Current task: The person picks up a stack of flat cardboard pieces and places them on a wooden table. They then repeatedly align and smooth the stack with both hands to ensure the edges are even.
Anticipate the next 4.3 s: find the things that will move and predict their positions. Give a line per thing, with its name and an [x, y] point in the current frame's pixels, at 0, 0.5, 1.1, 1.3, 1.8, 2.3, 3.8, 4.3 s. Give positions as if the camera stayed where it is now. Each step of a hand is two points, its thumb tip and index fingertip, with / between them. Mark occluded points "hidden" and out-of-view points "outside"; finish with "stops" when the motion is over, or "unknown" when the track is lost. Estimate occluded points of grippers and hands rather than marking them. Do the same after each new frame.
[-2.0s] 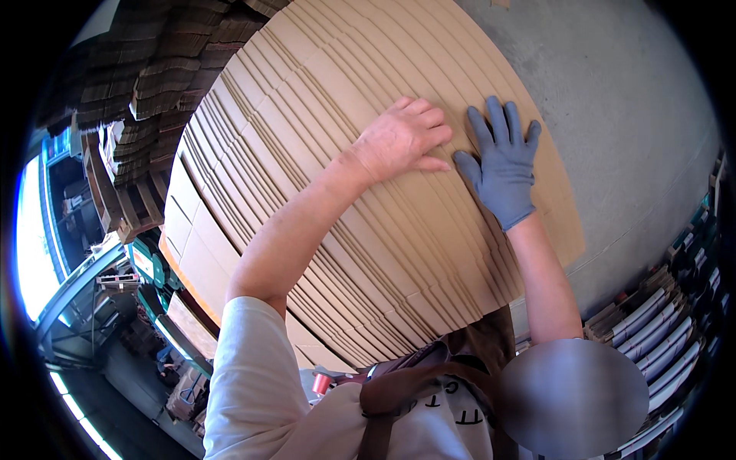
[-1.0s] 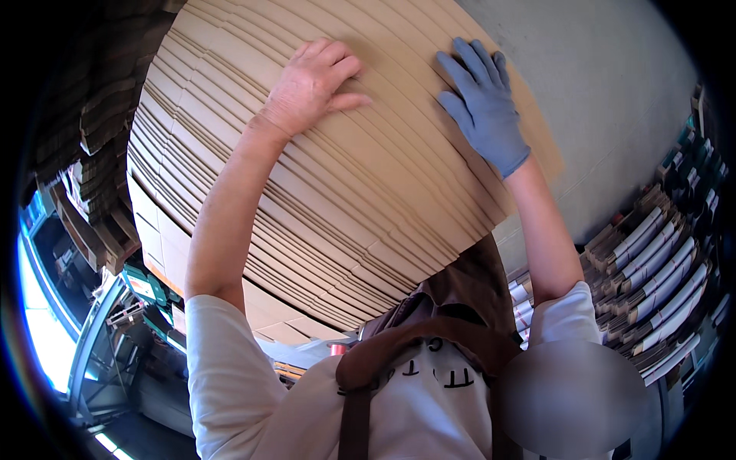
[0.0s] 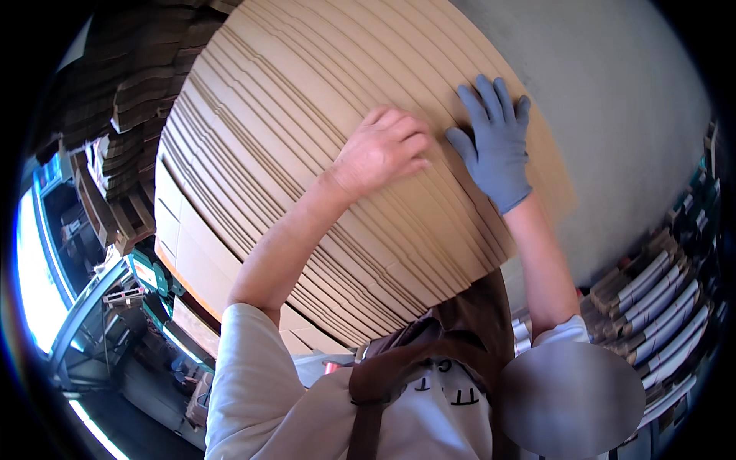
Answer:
fanned stack of flat cardboard sheets: [354, 155] [335, 147] [335, 149] [336, 149] [340, 153] [362, 159] [336, 157] [333, 158]
left hand: [423, 168]/[424, 145] [406, 144]/[396, 125] [406, 148]/[395, 128] [406, 149]/[394, 129] [404, 147]/[395, 126] [400, 141]/[390, 123] [397, 152]/[385, 135] [397, 154]/[385, 136]
right hand: [447, 131]/[460, 90] [424, 130]/[431, 88] [426, 132]/[433, 86] [426, 131]/[434, 86] [427, 127]/[435, 87] [498, 153]/[511, 126] [417, 142]/[433, 96] [419, 143]/[434, 96]

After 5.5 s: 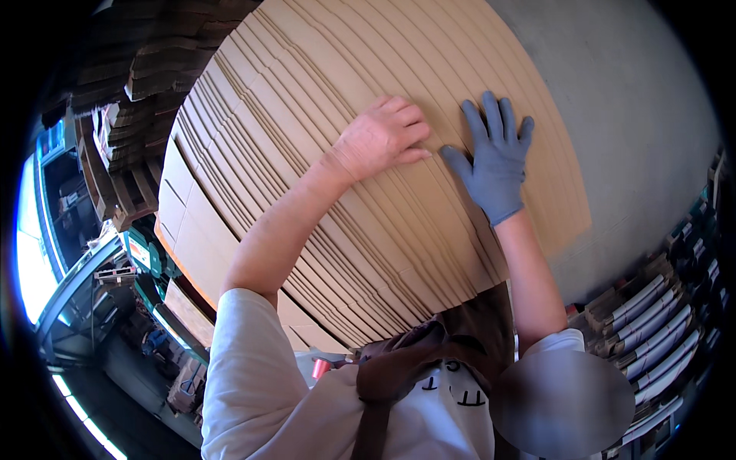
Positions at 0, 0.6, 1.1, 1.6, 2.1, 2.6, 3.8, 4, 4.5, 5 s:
fanned stack of flat cardboard sheets: [370, 155] [376, 158] [360, 152] [369, 149] [377, 158] [366, 153] [370, 148] [369, 148] [378, 157] [385, 160]
left hand: [422, 155]/[416, 138] [421, 155]/[416, 139] [423, 157]/[412, 144] [419, 159]/[409, 145] [415, 154]/[408, 139] [390, 107]/[375, 94] [388, 108]/[376, 94] [387, 109]/[375, 94] [387, 104]/[371, 92] [379, 104]/[369, 90]
right hand: [447, 147]/[469, 104] [441, 159]/[455, 122] stops

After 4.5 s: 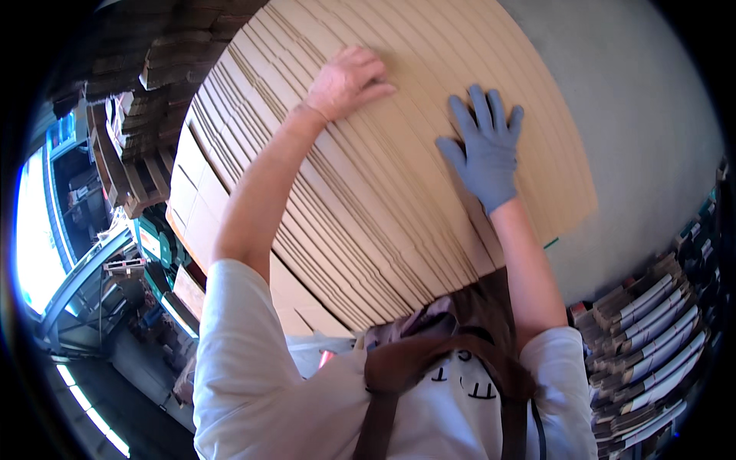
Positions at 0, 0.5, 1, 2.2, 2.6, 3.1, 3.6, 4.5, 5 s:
fanned stack of flat cardboard sheets: [382, 140] [388, 143] [388, 154] [391, 147] [391, 144] [383, 138] stops
left hand: [390, 91]/[375, 79] [383, 91]/[373, 78] [381, 184]/[382, 147] [390, 165]/[393, 145] [393, 166]/[391, 147] [398, 158]/[396, 147] [400, 117]/[390, 105] [392, 122]/[379, 110] [392, 121]/[380, 109]
right hand: [444, 140]/[457, 104] [448, 134]/[458, 103] [472, 204]/[473, 198] [431, 185]/[436, 187] [416, 167]/[420, 166] stops

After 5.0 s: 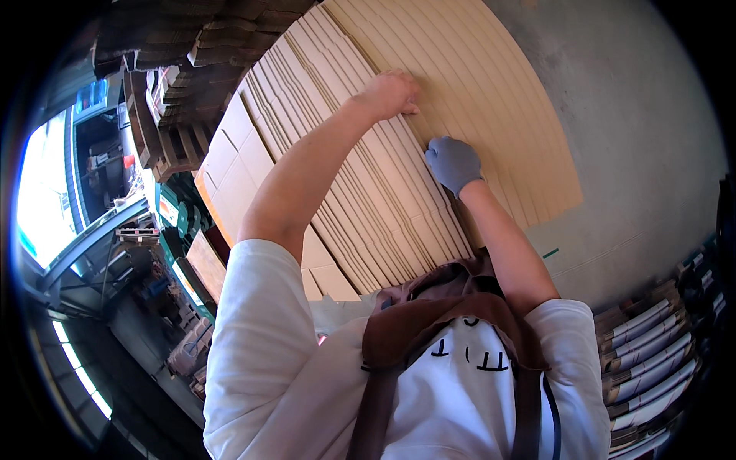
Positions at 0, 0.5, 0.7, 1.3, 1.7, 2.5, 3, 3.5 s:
fanned stack of flat cardboard sheets: [405, 124] [403, 126] [404, 131] [403, 126] [400, 129] [407, 155] [410, 157] [401, 147]
left hand: [414, 112]/[406, 101] [416, 112]/[405, 100] [418, 110]/[407, 99] [420, 123]/[418, 108] [416, 142]/[413, 126] stops
right hand: [430, 151]/[435, 153] [461, 133]/[467, 121] [454, 133]/[461, 111] [435, 143]/[443, 113] [432, 143]/[438, 114] [478, 251]/[473, 258] [476, 251]/[471, 261] [490, 226]/[498, 223]

